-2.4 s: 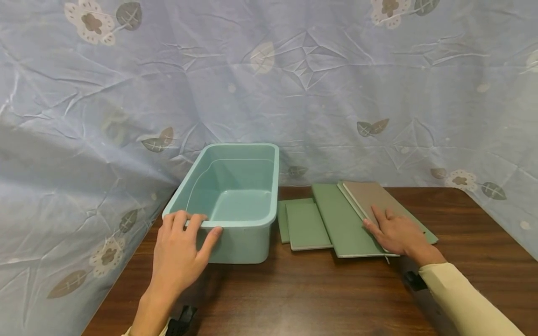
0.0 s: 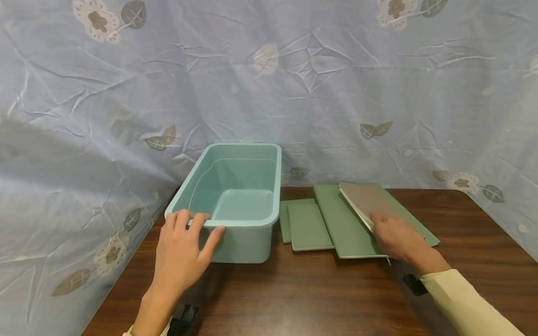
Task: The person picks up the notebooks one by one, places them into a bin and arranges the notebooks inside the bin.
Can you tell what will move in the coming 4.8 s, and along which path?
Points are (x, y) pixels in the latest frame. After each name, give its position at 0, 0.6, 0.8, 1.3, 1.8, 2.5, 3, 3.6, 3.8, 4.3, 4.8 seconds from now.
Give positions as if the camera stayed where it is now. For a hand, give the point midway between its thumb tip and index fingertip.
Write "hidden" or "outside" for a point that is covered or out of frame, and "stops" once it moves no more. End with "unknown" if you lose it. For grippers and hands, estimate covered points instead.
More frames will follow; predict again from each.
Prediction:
brown notebook: (376, 206) (375, 207) (374, 207) (375, 204) (370, 197) (365, 184) (359, 174) (350, 166) (348, 163) (345, 159) (337, 158)
right hand: (363, 223) (359, 226) (361, 222) (370, 222) (369, 209) (367, 194) (365, 185) (358, 179) (357, 176) (355, 173) (348, 171)

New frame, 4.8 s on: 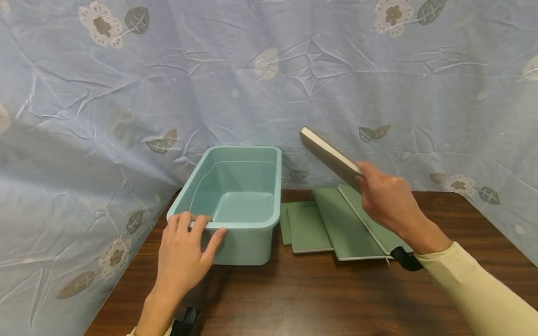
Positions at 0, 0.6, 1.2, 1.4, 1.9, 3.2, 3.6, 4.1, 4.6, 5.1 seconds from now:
brown notebook: (336, 161) (324, 162) (309, 161) (303, 163) (290, 178) (290, 181) (288, 180) (284, 181) (284, 182) (279, 181)
right hand: (347, 173) (335, 174) (321, 174) (316, 176) (302, 190) (294, 193) (293, 194) (289, 194) (286, 192) (280, 191)

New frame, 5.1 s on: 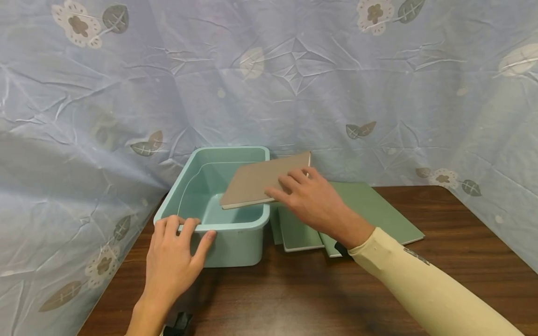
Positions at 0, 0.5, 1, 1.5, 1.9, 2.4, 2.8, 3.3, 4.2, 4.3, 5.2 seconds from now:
brown notebook: (266, 181) (252, 198) stops
right hand: (268, 190) (262, 189) (268, 186) (278, 184) (281, 188) (289, 192) (296, 199) (310, 202) (329, 206) (330, 207) (336, 224)

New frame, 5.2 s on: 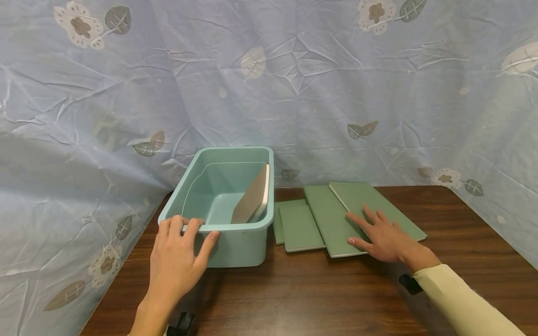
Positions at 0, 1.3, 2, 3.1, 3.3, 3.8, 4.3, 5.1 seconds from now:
right hand: (337, 224) (345, 219) (345, 217) (348, 218) (348, 217) (351, 216) stops

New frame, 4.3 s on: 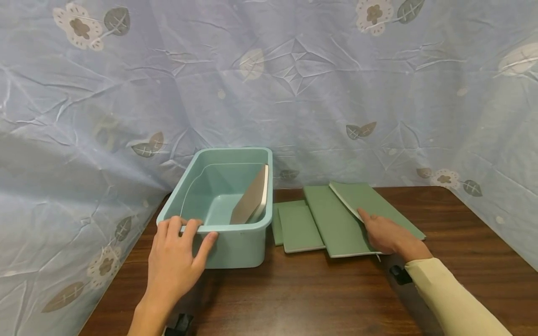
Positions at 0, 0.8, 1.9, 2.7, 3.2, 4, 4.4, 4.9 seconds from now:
large green notebook: (375, 211) (376, 210) (373, 198) (369, 182) (363, 171) (353, 160) (347, 157) (340, 154)
right hand: (351, 217) (354, 217) (371, 212) (376, 195) (369, 184) (367, 171) (362, 168) (355, 165)

